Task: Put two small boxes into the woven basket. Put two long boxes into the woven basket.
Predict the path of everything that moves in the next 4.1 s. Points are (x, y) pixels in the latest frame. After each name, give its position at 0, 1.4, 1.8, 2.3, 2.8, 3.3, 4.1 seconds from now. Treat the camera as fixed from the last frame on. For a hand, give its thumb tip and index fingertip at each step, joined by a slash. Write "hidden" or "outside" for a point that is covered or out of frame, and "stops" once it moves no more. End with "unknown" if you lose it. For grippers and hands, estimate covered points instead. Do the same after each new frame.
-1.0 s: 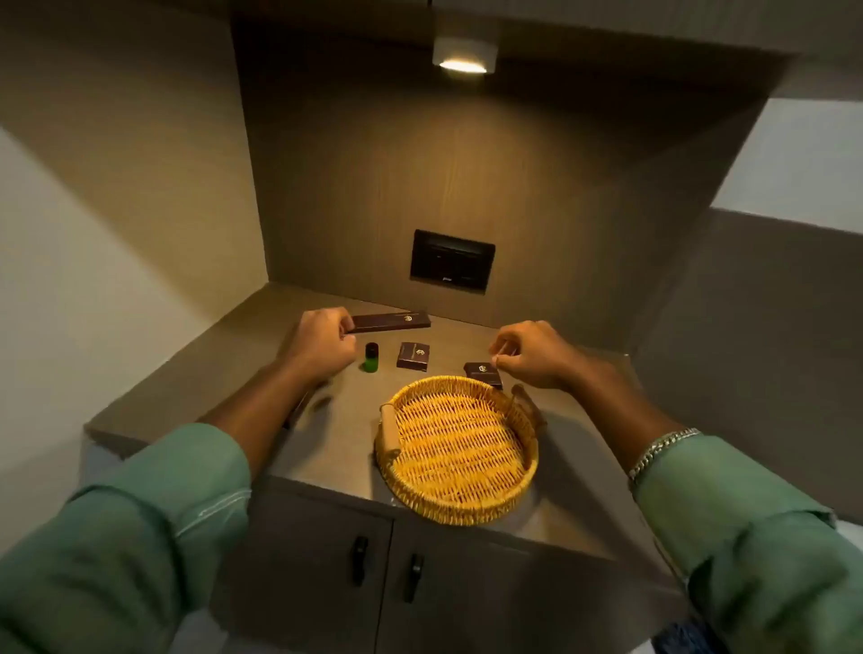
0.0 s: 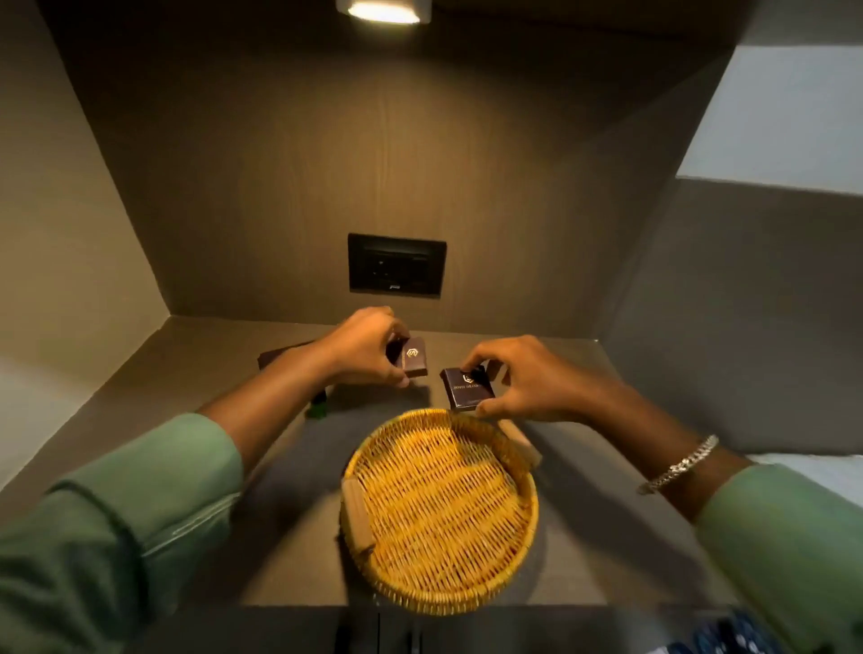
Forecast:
small square brown box: (409, 356) (440, 497) stops
small square brown box: (467, 387) (474, 544) stops
long brown box: (231, 474) (231, 474) (243, 453) (305, 419) (384, 449) (389, 487) (383, 500)
long brown box: (286, 353) (286, 353) (314, 350) (330, 350) (464, 424) (477, 453) (482, 462)
left hand: (410, 380)/(408, 338) (304, 373)/(304, 353) (263, 419)/(238, 417) (334, 400)/(251, 326) (426, 430)/(385, 328) (419, 464)/(378, 385) (393, 459)/(342, 403)
right hand: (473, 409)/(462, 373) (456, 426)/(443, 416) (365, 345)/(359, 337) (357, 353)/(344, 333) (449, 441)/(418, 359) (464, 478)/(461, 441) (468, 451)/(473, 440)

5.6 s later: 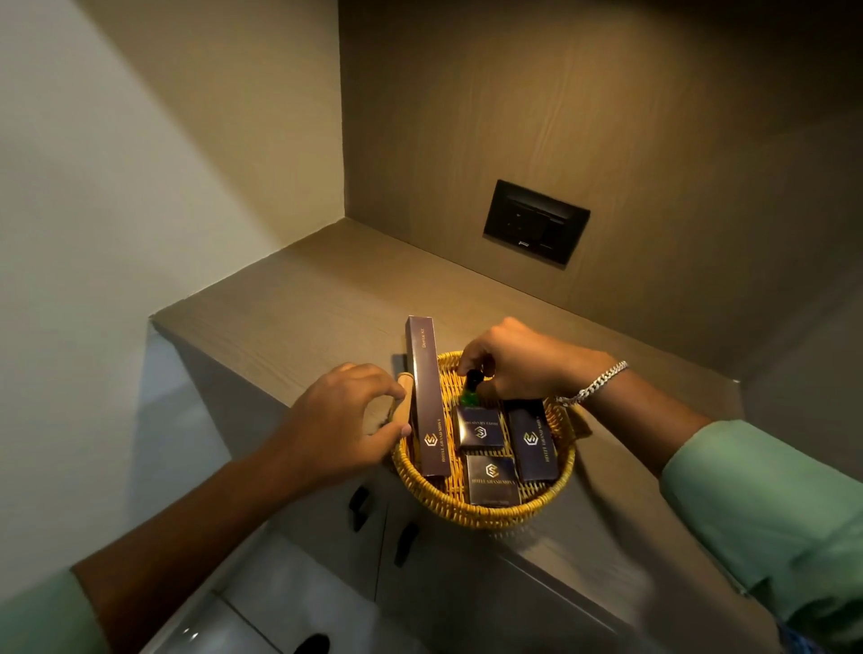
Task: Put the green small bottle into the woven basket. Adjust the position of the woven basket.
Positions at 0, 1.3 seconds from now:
round woven basket: (483, 442) (445, 385)
small green bottle with black cap: (471, 388) (441, 336)
left hand: (411, 424)/(406, 391) (378, 317)/(383, 313)
right hand: (474, 389)/(457, 374) (522, 378)/(517, 383)

